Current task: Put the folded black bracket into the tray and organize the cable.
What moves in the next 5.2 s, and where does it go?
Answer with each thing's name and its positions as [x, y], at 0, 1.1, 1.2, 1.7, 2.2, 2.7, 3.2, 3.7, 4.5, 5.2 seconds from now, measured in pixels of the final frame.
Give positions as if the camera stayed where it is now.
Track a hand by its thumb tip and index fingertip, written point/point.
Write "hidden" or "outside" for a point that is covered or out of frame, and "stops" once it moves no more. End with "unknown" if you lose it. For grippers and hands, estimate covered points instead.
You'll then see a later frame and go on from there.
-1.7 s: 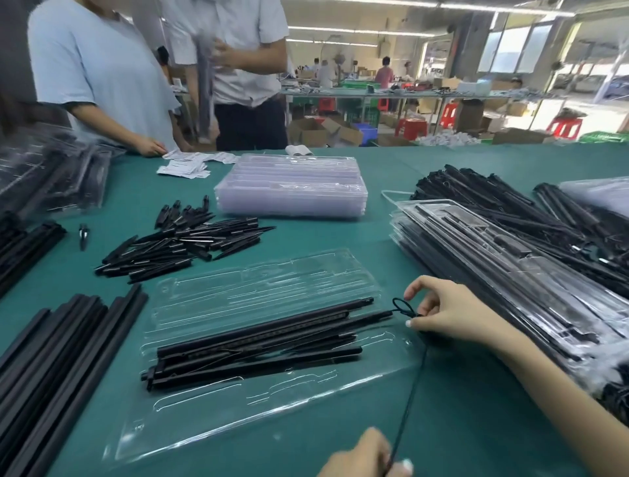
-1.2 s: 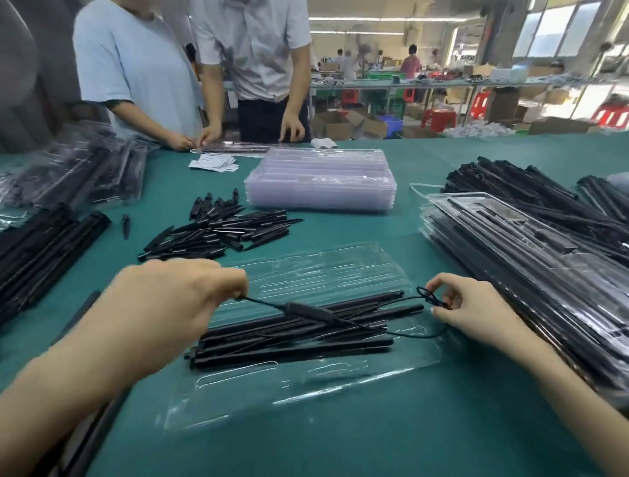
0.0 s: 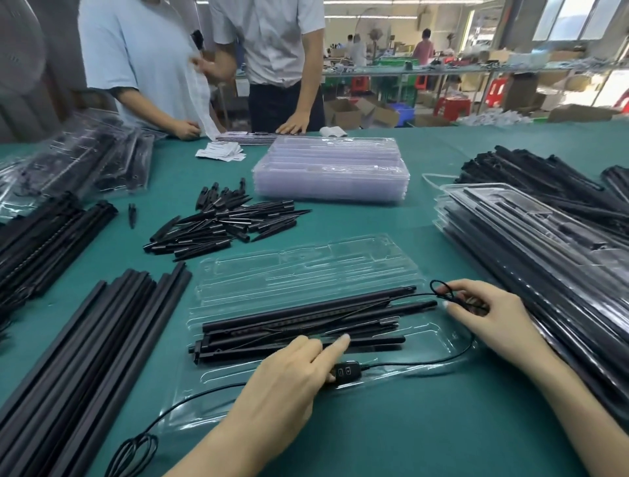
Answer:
black cable with inline controller: [344, 373] [436, 359] [436, 360] [430, 358] [445, 350] [452, 356] [438, 347] [440, 357] [324, 373] [333, 373]
left hand: [299, 417]/[338, 372] [405, 341]/[388, 284] [416, 350]/[393, 286] [418, 354]/[395, 287] [416, 351]/[397, 288] [418, 349]/[397, 288] [418, 351]/[398, 289] [421, 352]/[399, 292] [463, 352]/[403, 283] [453, 352]/[430, 296]
right hand: [441, 307]/[436, 295] [457, 304]/[429, 299] [480, 317]/[429, 299] [421, 294]/[443, 307] [426, 307]/[445, 314] [448, 333]/[434, 327] [421, 342]/[413, 337] [439, 326]/[428, 329] [435, 330]/[424, 331] [441, 339]/[422, 319]

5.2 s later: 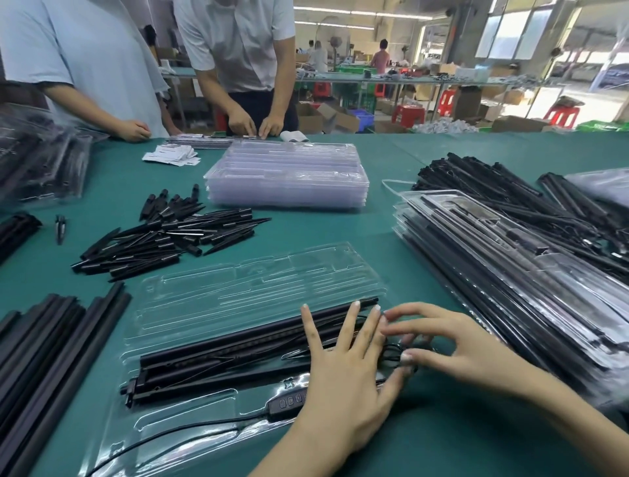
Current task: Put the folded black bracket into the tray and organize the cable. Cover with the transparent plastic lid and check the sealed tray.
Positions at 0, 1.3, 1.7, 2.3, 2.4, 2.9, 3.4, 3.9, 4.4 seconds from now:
clear plastic clamshell tray with lid: [255, 349] [255, 349] [255, 349] [255, 349] [255, 349] [277, 338] [256, 361] [266, 380] [267, 372]
left hand: [411, 367]/[389, 307] [292, 314]/[310, 282] unknown
right hand: [400, 354]/[381, 333] [370, 357]/[389, 369] unknown

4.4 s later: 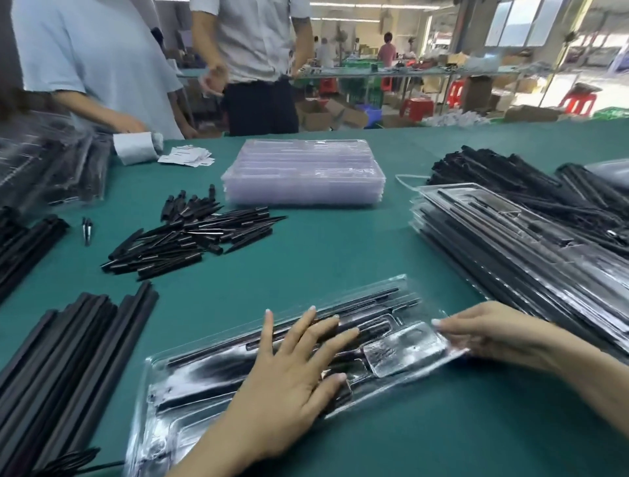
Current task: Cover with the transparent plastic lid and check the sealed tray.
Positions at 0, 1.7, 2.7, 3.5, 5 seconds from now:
clear plastic clamshell tray with lid: [293, 366] [304, 359] [307, 355] [303, 355] [310, 361]
left hand: [341, 370]/[358, 325] [212, 409]/[229, 376] [209, 411]/[224, 377] [212, 407]/[225, 374] [216, 464]/[243, 409]
right hand: [427, 330]/[435, 344] [431, 339]/[449, 362] [438, 323]/[461, 344] [430, 327]/[439, 348] [323, 429]/[313, 376]

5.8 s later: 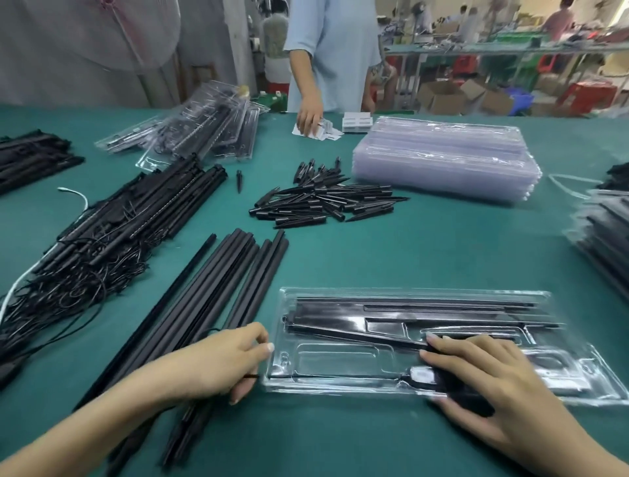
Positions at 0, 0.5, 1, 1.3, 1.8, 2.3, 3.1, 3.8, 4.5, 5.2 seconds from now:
clear plastic clamshell tray with lid: [432, 342] [440, 340] [438, 338] [435, 336] [435, 340] [440, 339] [417, 344] [422, 343] [425, 340] [433, 348]
left hand: [275, 340]/[266, 356] [289, 351]/[288, 363] [285, 351]/[285, 355] [295, 348]/[293, 353] [288, 356]/[287, 361] [286, 348]/[282, 354] [263, 342]/[276, 352] [276, 371]/[302, 361] [276, 372]/[303, 374] [279, 372]/[284, 383]
right hand: [435, 385]/[423, 355] [432, 385]/[420, 353] [434, 388]/[423, 350] [433, 390]/[425, 349] [435, 390]/[424, 352] [435, 382]/[427, 344] [297, 345]/[302, 371] [278, 354]/[290, 373] [286, 358]/[299, 374] [283, 366]/[293, 383]

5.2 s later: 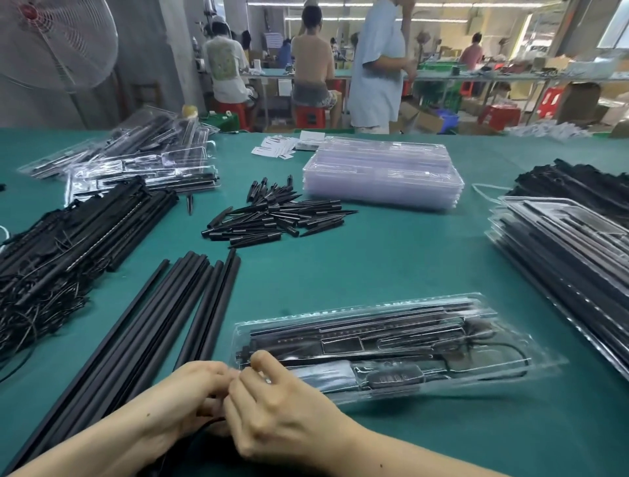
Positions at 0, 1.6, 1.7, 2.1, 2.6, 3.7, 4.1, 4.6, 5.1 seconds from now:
clear plastic clamshell tray with lid: [383, 348] [383, 346] [384, 347] [379, 345] [380, 348] [353, 355] stops
left hand: [240, 394]/[244, 403] [243, 390]/[244, 374] [241, 406]/[245, 375] [238, 388]/[241, 374] [238, 361]/[224, 332] [370, 375]/[406, 363] [367, 373]/[400, 358] [381, 391]/[400, 353] [391, 421]/[406, 356]

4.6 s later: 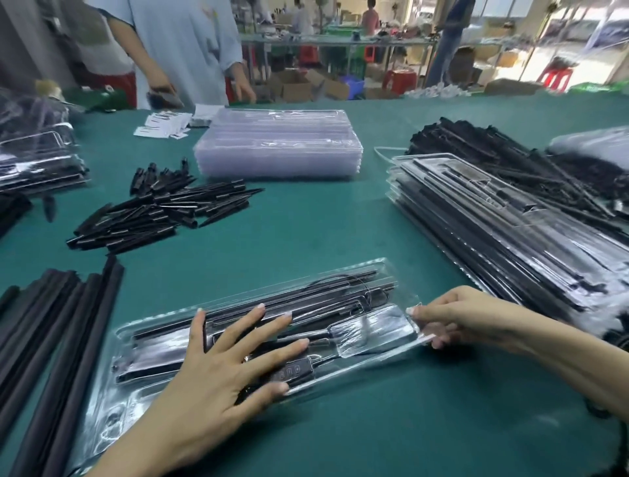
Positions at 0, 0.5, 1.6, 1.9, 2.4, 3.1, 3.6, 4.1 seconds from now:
clear plastic clamshell tray with lid: [265, 344] [262, 347] [265, 345] [265, 344] [264, 344] [267, 346] [260, 349] [252, 351]
left hand: [284, 382]/[305, 335] [297, 410]/[309, 337] [291, 386]/[309, 336] [289, 386]/[312, 343] [289, 386]/[313, 343] [291, 390]/[311, 341] [287, 385]/[311, 338] [403, 354]/[417, 304]
right hand: [400, 319]/[410, 336] [417, 297]/[441, 324] [393, 315]/[407, 315] [388, 331]/[366, 291] [395, 328]/[380, 321] [406, 380]/[400, 348] [432, 356]/[420, 312] [416, 358]/[402, 333]

